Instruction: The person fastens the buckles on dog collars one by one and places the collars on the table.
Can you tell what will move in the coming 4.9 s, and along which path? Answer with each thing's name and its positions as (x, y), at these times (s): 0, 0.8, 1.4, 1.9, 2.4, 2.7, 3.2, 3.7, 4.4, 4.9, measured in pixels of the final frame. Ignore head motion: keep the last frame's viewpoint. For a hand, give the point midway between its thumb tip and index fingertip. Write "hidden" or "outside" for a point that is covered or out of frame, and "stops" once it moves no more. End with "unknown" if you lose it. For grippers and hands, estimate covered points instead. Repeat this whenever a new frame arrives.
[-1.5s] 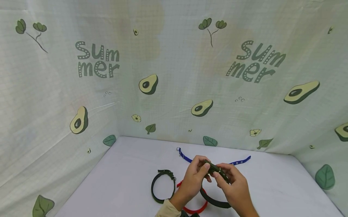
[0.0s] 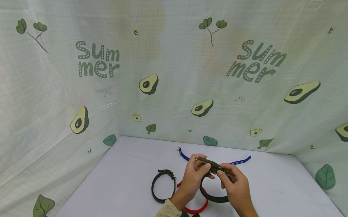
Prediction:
left hand: (211, 163) (221, 172) (220, 172) (220, 172) (220, 173) (220, 173) (218, 170) (218, 171) (211, 167) (212, 168)

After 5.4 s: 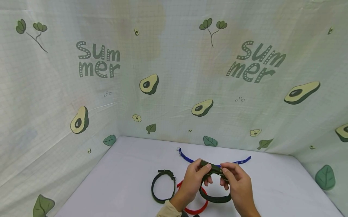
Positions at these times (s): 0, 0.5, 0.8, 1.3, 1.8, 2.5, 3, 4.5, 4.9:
large dark green dog collar: (216, 200) (218, 197) (218, 197) (215, 196) (213, 196) (212, 197) (209, 196) (211, 209) (210, 209)
left hand: (213, 168) (219, 172) (219, 172) (218, 171) (218, 172) (218, 174) (216, 172) stops
right hand: (225, 168) (230, 168) (230, 168) (229, 168) (230, 166) (223, 167) (223, 166) (226, 176) (224, 176)

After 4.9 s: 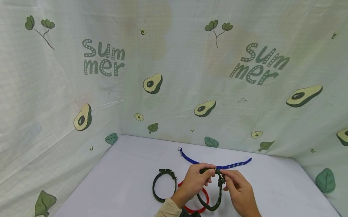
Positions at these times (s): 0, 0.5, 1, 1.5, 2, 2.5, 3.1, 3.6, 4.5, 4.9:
large dark green dog collar: (212, 209) (212, 209) (213, 210) (215, 210) (215, 209) (215, 208) (214, 205) (216, 208) (221, 214) (222, 216)
left hand: (218, 172) (219, 172) (218, 172) (217, 170) (218, 170) (217, 169) (212, 167) (211, 168) (215, 180) (216, 183)
right hand: (226, 176) (225, 176) (225, 175) (228, 175) (227, 175) (223, 175) (218, 176) (220, 175) (223, 180) (225, 183)

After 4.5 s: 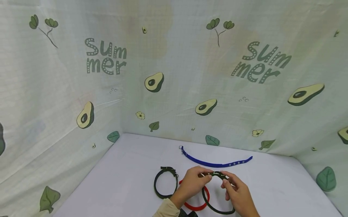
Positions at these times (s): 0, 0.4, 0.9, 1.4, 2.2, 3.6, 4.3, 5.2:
large dark green dog collar: (221, 212) (222, 211) (223, 212) (223, 215) outside outside (225, 208) (225, 208)
left hand: (215, 178) (217, 181) (216, 184) (215, 187) (215, 193) (216, 196) (205, 182) (191, 161)
right hand: (224, 178) (225, 181) (226, 183) (227, 185) (232, 195) (232, 197) (236, 190) (243, 168)

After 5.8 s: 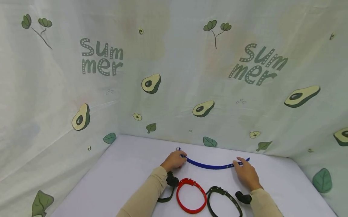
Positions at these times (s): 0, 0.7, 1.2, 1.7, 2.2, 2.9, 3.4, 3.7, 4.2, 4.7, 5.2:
blue dog collar: (210, 167) (212, 168) (213, 170) (213, 172) (217, 181) (217, 187) (217, 189) (218, 193) (217, 193) (217, 195) (215, 197)
right hand: (239, 161) (240, 166) (242, 169) (244, 171) (245, 172) (256, 171) (249, 169) (248, 169) (248, 166) (244, 164) (237, 163)

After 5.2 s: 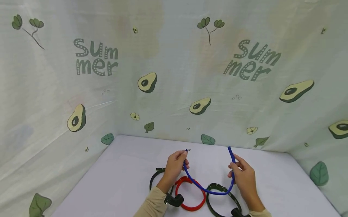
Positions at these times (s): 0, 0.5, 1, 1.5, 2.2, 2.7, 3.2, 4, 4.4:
blue dog collar: (213, 193) (211, 195) (209, 197) (208, 202) (206, 200) (207, 200) (206, 198) (207, 198) (205, 195)
left hand: (188, 153) (189, 153) (191, 153) (195, 153) (201, 157) (204, 162) (208, 162) (207, 163) (204, 160)
right hand: (235, 160) (230, 161) (223, 161) (214, 164) (211, 166) (211, 166) (209, 165) (207, 167) (207, 169)

